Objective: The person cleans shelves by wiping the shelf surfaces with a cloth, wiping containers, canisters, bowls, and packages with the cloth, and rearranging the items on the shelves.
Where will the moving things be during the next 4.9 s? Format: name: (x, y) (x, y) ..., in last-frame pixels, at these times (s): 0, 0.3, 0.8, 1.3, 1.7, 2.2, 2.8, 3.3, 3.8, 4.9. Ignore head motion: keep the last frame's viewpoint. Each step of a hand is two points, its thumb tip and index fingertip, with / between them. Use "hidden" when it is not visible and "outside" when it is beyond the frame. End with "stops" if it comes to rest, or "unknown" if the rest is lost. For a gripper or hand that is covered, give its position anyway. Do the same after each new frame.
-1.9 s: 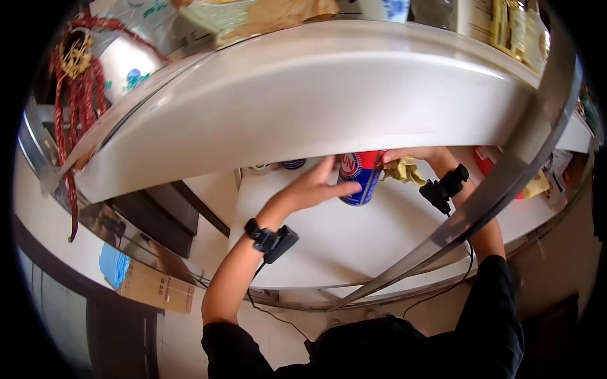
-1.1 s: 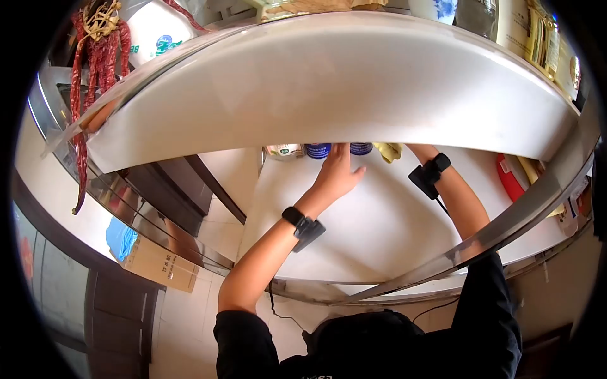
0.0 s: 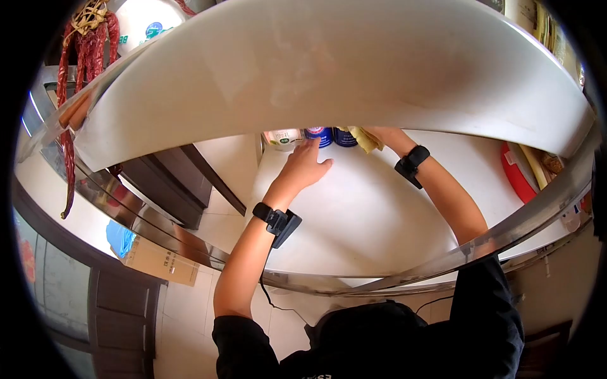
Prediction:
red and blue SUN gas canister: (345, 136) (345, 133) (349, 117) stops
clear jar with gold lid: (283, 138) (286, 133) (285, 137) (286, 136) (286, 135) (281, 123) stops
yellow cleaning cloth: (365, 138) (370, 133) (380, 132) (383, 147) (371, 136) (397, 170) (338, 229) (264, 255) (285, 252) (308, 257)
left hand: (331, 160)/(316, 137) (297, 125)/(290, 105) (295, 96)/(290, 82) (306, 104)/(300, 89) (314, 99)/(307, 85) (280, 75)/(276, 67) (325, 252)/(327, 220) (302, 283)/(262, 259) (332, 281)/(283, 259) (333, 299)/(317, 272)
right hand: (343, 106)/(348, 91) (351, 106)/(353, 99) (361, 99)/(364, 90) (370, 108)/(372, 97) (352, 98)/(362, 85) (415, 184)/(407, 154) (361, 233)/(334, 213) (280, 254)/(254, 245) (305, 254)/(275, 245) unknown

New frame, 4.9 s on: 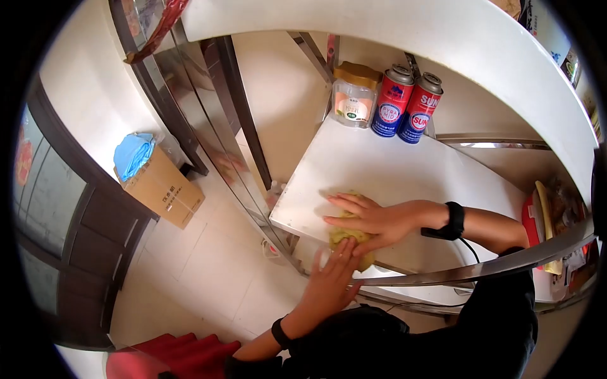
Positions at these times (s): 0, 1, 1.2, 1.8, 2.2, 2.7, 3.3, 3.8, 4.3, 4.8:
yellow cleaning cloth: (349, 233) (398, 234) (429, 240) (434, 240) stops
bronze wavy-edged bowl: hidden hidden hidden (568, 247) (563, 236) (567, 246) (523, 261) (505, 248) (501, 244) (498, 245)
paper plates in clear plastic bag: hidden hidden hidden (574, 246) (569, 233) (572, 245) (531, 262) (521, 253) (521, 250) (522, 243)
left hand: (360, 282)/(357, 250) (386, 293)/(406, 253) (391, 280)/(426, 261) (394, 285)/(424, 258) (409, 290)/(412, 283) (430, 288)/(430, 255) (497, 262)/(497, 252) (480, 254)/(481, 243) (475, 249)/(475, 236) (476, 246)/(473, 232)

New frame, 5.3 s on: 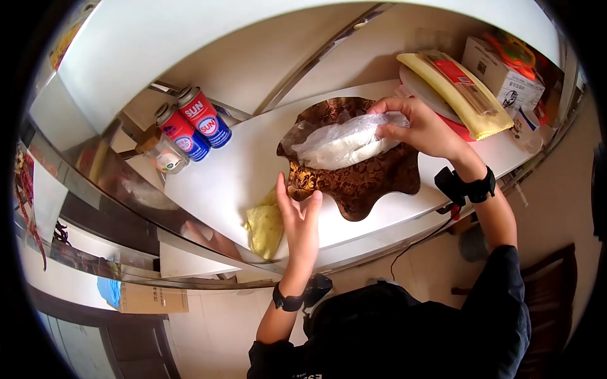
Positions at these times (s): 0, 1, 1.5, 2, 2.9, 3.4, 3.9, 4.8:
bronze wavy-edged bowl: (349, 161) (349, 161) (349, 161) (349, 161) (349, 161) (349, 161) (346, 157) (273, 129)
paper plates in clear plastic bag: (345, 142) (358, 152) (352, 152) (347, 149) (350, 151) (347, 151) (348, 153) (306, 114)
left hand: (317, 192)/(282, 173) (347, 208)/(348, 197) (347, 208)/(348, 198) (348, 207)/(348, 193) (350, 214)/(349, 200) (356, 217)/(354, 199) (355, 225)/(349, 199) (253, 251)/(252, 229)
right hand: (378, 136)/(370, 121) (413, 157)/(409, 156) (416, 107)/(412, 102) (392, 150)/(385, 145) (400, 179)/(393, 175) (413, 128)/(419, 95) (409, 136)/(398, 126) (317, 120)/(313, 120)

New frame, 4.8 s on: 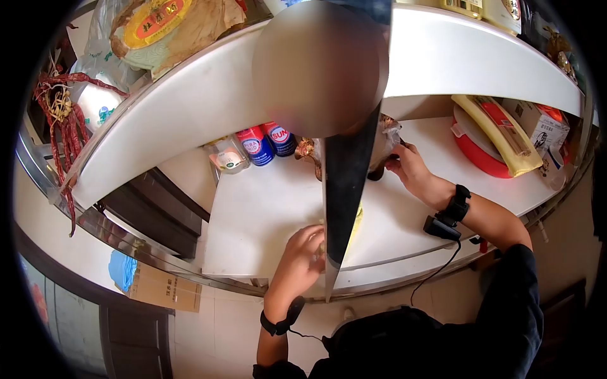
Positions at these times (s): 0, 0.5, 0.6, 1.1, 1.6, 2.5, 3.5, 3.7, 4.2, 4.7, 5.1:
yellow cleaning cloth: (357, 226) (357, 226) (357, 226) (357, 226) (357, 226) (338, 216) (399, 210) (399, 211) (391, 215) stops
bronze wavy-edged bowl: (349, 148) (341, 155) (341, 155) (325, 162) (252, 208) (236, 206) stops
paper plates in clear plastic bag: (381, 138) (315, 153) (315, 153) (327, 162) (251, 207) (240, 199) stops
yellow mat with scalloped edge: (499, 135) (499, 135) (499, 135) (499, 135) (499, 135) (499, 135) (503, 135) (501, 134) (498, 134) (511, 138) (510, 140)
left hand: (323, 257)/(327, 235) (317, 239)/(312, 213) (301, 218)/(297, 200) (293, 181)/(296, 172) (203, 229)/(207, 221) (197, 271)/(179, 251) (428, 227)/(417, 198) (428, 227)/(418, 200) (483, 196)/(470, 177) (509, 159)/(502, 161) (509, 156)/(502, 155)
right hand: (391, 145)/(385, 145) (377, 165)/(370, 182) (391, 151)/(385, 165) (374, 164)/(371, 163) (298, 236)/(286, 223) (347, 218)/(335, 210) (519, 137)/(522, 135) (507, 136)/(517, 125) (515, 134)/(516, 131) (525, 145)/(523, 136) (521, 137)/(522, 125)

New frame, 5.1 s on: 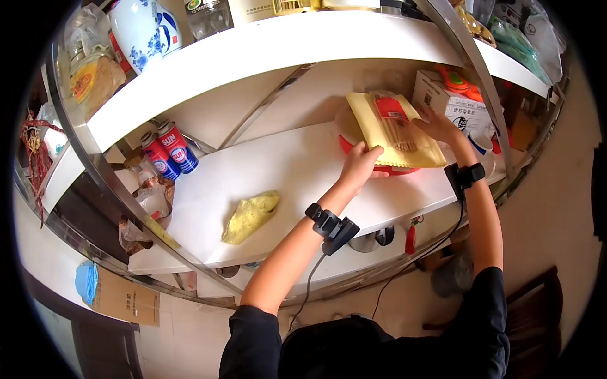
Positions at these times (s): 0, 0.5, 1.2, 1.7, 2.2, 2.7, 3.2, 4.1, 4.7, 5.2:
bronze wavy-edged bowl: (148, 210) (148, 210) (148, 210) (148, 210) (148, 210) (148, 210) (146, 226) hidden hidden hidden
paper plates in clear plastic bag: (152, 202) (152, 202) (152, 202) (152, 202) (152, 202) (152, 202) (147, 222) hidden hidden hidden
yellow mat with scalloped edge: (394, 130) (392, 129) (383, 114) (389, 120) (271, 143) (149, 198) (149, 201) (144, 217) (150, 201) (150, 201)
pack of bamboo skewers: (395, 122) (392, 121) (388, 100) (399, 103) (261, 117) (140, 181) (137, 186) (134, 200) (148, 202) (148, 202)
round red container with clear lid: (375, 144) (375, 144) (375, 144) (375, 144) (375, 144) (375, 144) (375, 144) (375, 144) (386, 136) (385, 136)
left hand: (382, 147)/(380, 147) (373, 130)/(370, 131) (406, 144)/(392, 117) (381, 205)/(384, 166) (226, 349)/(249, 335) (117, 250)/(112, 241) (125, 237)/(120, 229) (130, 234)/(131, 224) (135, 239)/(133, 234) (143, 248)/(136, 239)
right hand: (413, 125)/(420, 112) (414, 132)/(424, 129) (385, 115)/(391, 101) (397, 120)/(402, 97) (281, 146)/(273, 105) (143, 198)/(142, 176) (132, 204)/(141, 183) (177, 182)/(182, 171) (426, 136)/(426, 144) (431, 141)/(428, 140)

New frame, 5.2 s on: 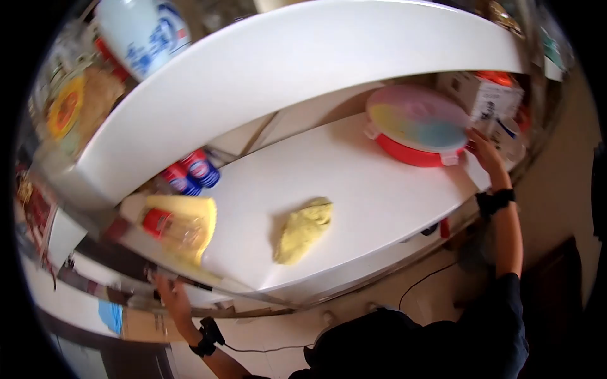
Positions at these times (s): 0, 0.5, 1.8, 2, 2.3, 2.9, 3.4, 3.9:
bronze wavy-edged bowl: hidden (166, 274) (142, 275) (156, 263) (182, 223) (263, 170) (270, 172) (270, 172)
paper plates in clear plastic bag: hidden hidden (138, 274) (148, 262) (173, 222) (236, 165) (248, 170) (248, 170)
yellow mat with scalloped edge: (174, 227) (173, 240) (164, 239) (188, 223) (233, 171) (293, 134) stops
pack of bamboo skewers: (173, 227) (167, 228) (155, 221) (162, 197) (218, 164) (293, 119) (299, 119) (299, 119)
round red container with clear lid: (418, 125) (347, 142) (295, 171) (297, 171) (305, 174) (309, 184) (296, 187) (289, 190)
left hand: (176, 281)/(165, 272) (152, 284)/(159, 281) (140, 291)/(161, 290) (146, 279)/(171, 278) (170, 237)/(193, 237) (232, 181)/(265, 199) (228, 190)/(258, 207) (326, 326)/(328, 311)
right hand: (470, 129)/(464, 127) (406, 122)/(398, 134) (345, 143)/(350, 157) (345, 144)/(350, 157) (345, 143)/(350, 154) (343, 148)/(345, 156) (343, 153)/(343, 161) (342, 133)/(328, 122)

